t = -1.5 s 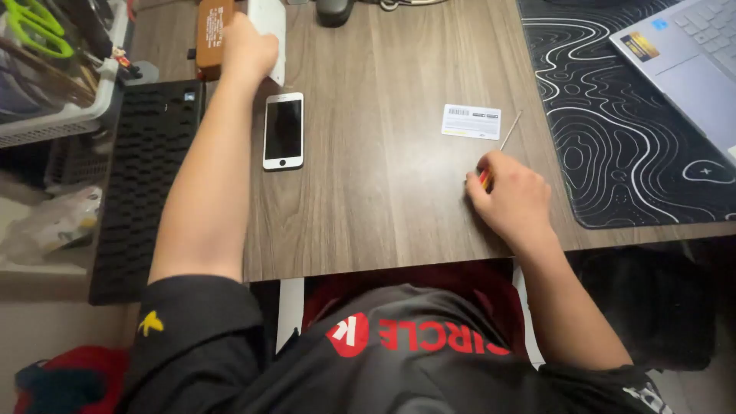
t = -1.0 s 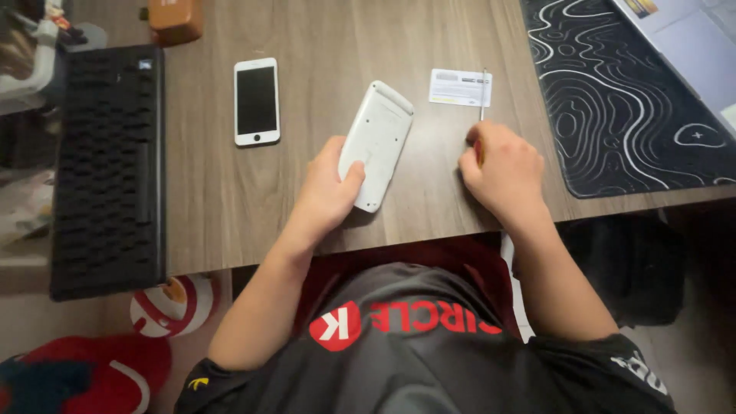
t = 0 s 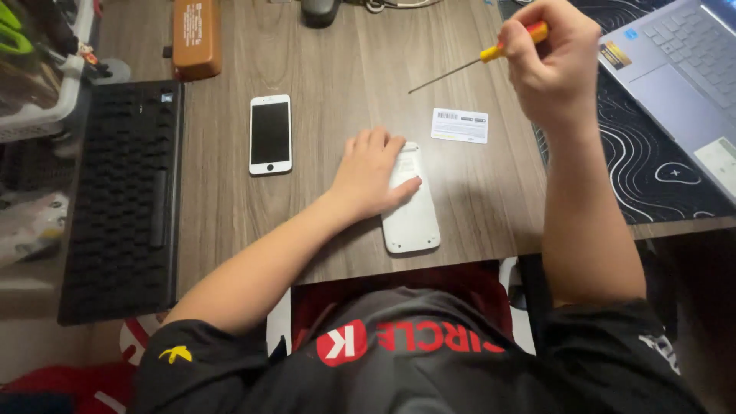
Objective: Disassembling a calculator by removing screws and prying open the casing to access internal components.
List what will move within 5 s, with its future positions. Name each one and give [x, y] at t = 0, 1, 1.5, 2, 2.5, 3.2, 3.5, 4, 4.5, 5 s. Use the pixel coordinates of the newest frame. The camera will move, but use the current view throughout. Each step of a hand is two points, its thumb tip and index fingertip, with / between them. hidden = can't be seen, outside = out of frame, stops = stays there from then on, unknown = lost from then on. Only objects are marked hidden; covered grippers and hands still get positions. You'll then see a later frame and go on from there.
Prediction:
yellow and red screwdriver: [488, 55] [458, 109] [438, 108] [436, 111] [433, 114] [438, 115] stops
right hand: [510, 24]/[506, 40] [467, 72]/[479, 92] [439, 89]/[434, 77] [434, 87]/[439, 93] [443, 83]/[444, 75] [464, 62]/[437, 97] [462, 62]/[433, 92] [494, 58]/[442, 86] [468, 59]/[453, 76] [460, 67]/[445, 77]

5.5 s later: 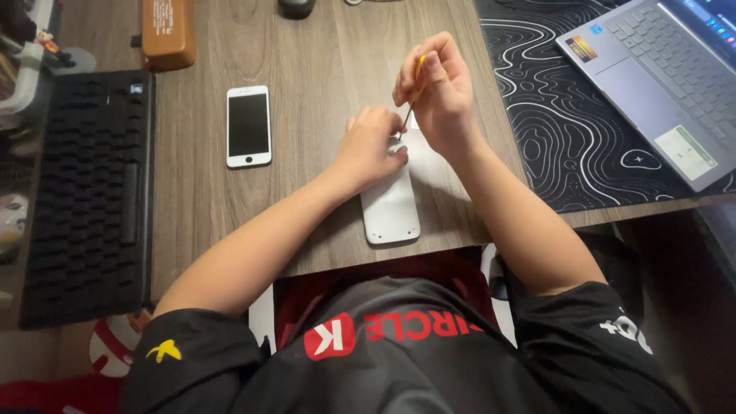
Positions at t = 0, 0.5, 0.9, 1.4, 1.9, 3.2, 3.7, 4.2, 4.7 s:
white calculator: [389, 191] [385, 192] [388, 191] [388, 190] [388, 191] [386, 190] [387, 190] [371, 182] [359, 172]
yellow and red screwdriver: [415, 93] [416, 91] [411, 90] [410, 94] [410, 97] [461, 75] [460, 77] [449, 79] [437, 90]
left hand: [403, 151]/[402, 135] [397, 139]/[397, 140] [396, 139]/[393, 141] [396, 138]/[391, 142] [396, 138]/[390, 142] [336, 107]/[326, 113] [395, 157]/[359, 138] [383, 178]/[378, 149] [397, 196]/[371, 155]
right hand: [429, 55]/[421, 62] [433, 52]/[413, 61] [416, 58]/[403, 59] [429, 54]/[397, 64] [438, 54]/[395, 61] [484, 26]/[457, 33] [472, 32]/[463, 25] [467, 38]/[452, 31] [445, 50]/[434, 45]

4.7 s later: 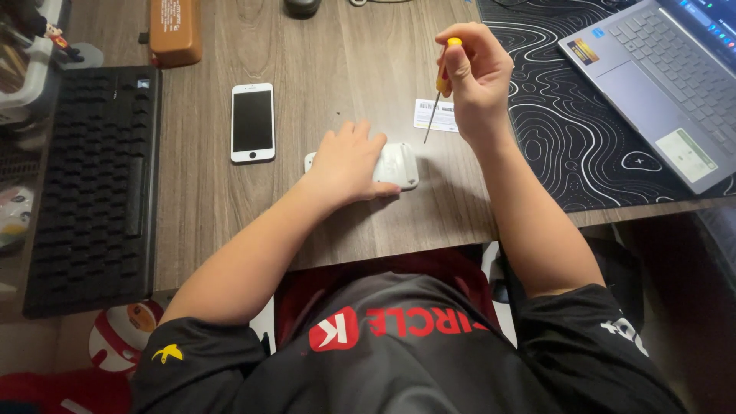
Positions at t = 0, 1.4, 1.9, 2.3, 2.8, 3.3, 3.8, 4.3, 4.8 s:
yellow and red screwdriver: [442, 87] [415, 97] [417, 96] [415, 100] [414, 98] [413, 100] stops
right hand: [451, 48]/[440, 43] [420, 66]/[403, 63] [423, 65]/[416, 56] [425, 64]/[409, 67] [418, 69]/[414, 68] [431, 61]/[416, 72] [435, 61]/[411, 88] [442, 53]/[417, 91] [461, 49]/[416, 91]

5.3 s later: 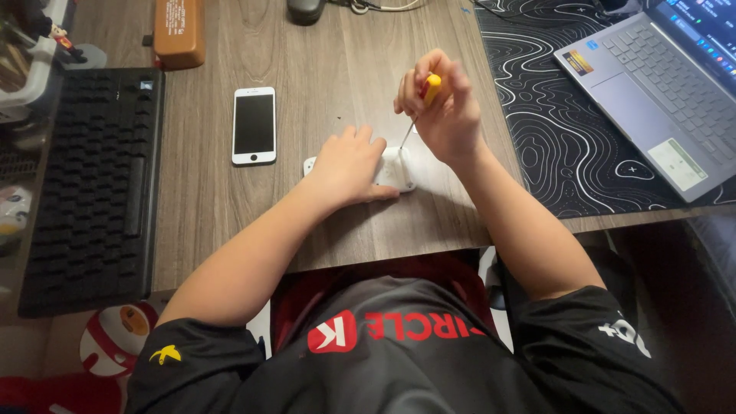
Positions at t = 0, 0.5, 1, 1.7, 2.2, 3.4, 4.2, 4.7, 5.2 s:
yellow and red screwdriver: [420, 110] [415, 109] [415, 107] [419, 110] [421, 110] [420, 108] [456, 91] stops
left hand: [398, 195]/[375, 157] [399, 195]/[374, 157] [399, 195]/[374, 157] [398, 194]/[374, 156] [399, 194]/[375, 157] [401, 145]/[397, 151] [404, 158]/[407, 158] [405, 163]/[404, 168] [401, 156]/[403, 159]
right hand: [452, 64]/[423, 87] [432, 72]/[421, 85] [433, 71]/[419, 86] [459, 59]/[413, 95] [447, 65]/[413, 84] [440, 65]/[428, 77] [494, 36]/[466, 62] [489, 39]/[464, 63] [485, 39]/[460, 63]

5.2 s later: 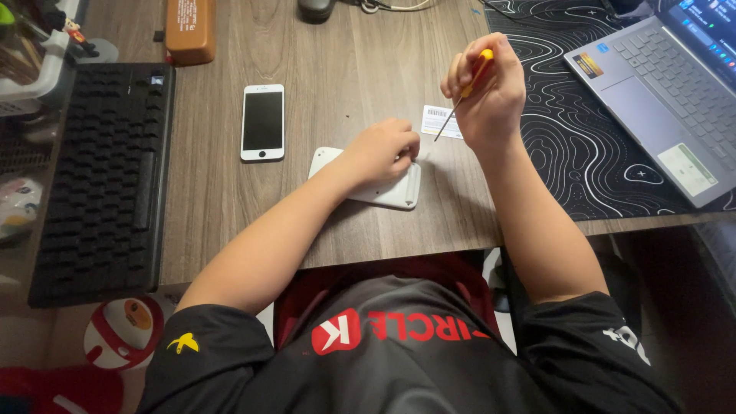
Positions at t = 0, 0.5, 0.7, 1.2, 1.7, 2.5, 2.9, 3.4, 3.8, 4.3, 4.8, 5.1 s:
white calculator: [366, 178] [360, 180] [358, 180] [358, 180] [358, 180] [388, 168] stops
yellow and red screwdriver: [465, 92] [465, 93] [465, 93] [465, 93] [467, 94] [458, 87] [434, 99] [432, 102] [420, 112] [415, 114] [421, 110] [420, 110]
left hand: [409, 154]/[411, 157] [404, 165]/[409, 157] [403, 165]/[403, 156] [387, 140]/[387, 138] [339, 111]/[342, 115] [395, 191]/[395, 149] [400, 192]/[392, 149] [400, 192]/[393, 147] [400, 190]/[391, 151] [400, 190]/[388, 157] [401, 192]/[393, 151] [401, 191]/[393, 150]
right hand: [498, 38]/[472, 62] [496, 38]/[471, 59] [496, 39]/[471, 61] [497, 38]/[471, 61] [496, 39]/[471, 60] [497, 44]/[467, 54] [458, 60]/[438, 72] [447, 68]/[433, 82] [431, 82]/[407, 87] [426, 80]/[415, 92] [436, 75]/[425, 85] [442, 71]/[416, 94]

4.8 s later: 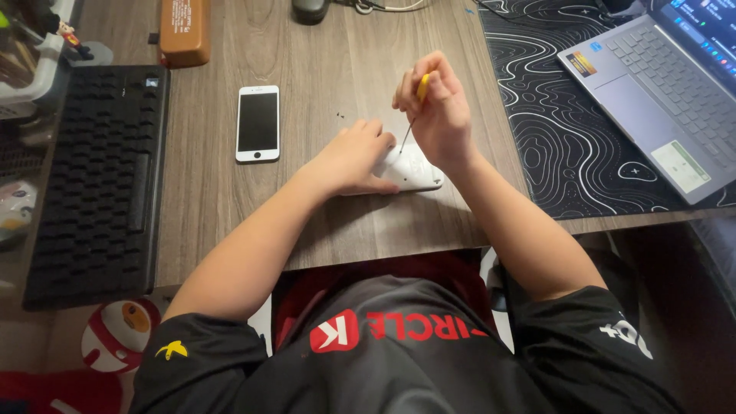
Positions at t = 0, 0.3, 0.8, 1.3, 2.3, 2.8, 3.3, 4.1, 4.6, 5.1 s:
right hand: [430, 75]/[419, 85] [435, 71]/[410, 94] [436, 69]/[412, 102] [443, 63]/[420, 103] [440, 69]/[416, 106] [444, 68]/[415, 111] [446, 70]/[409, 92] [435, 75]/[409, 105] stops

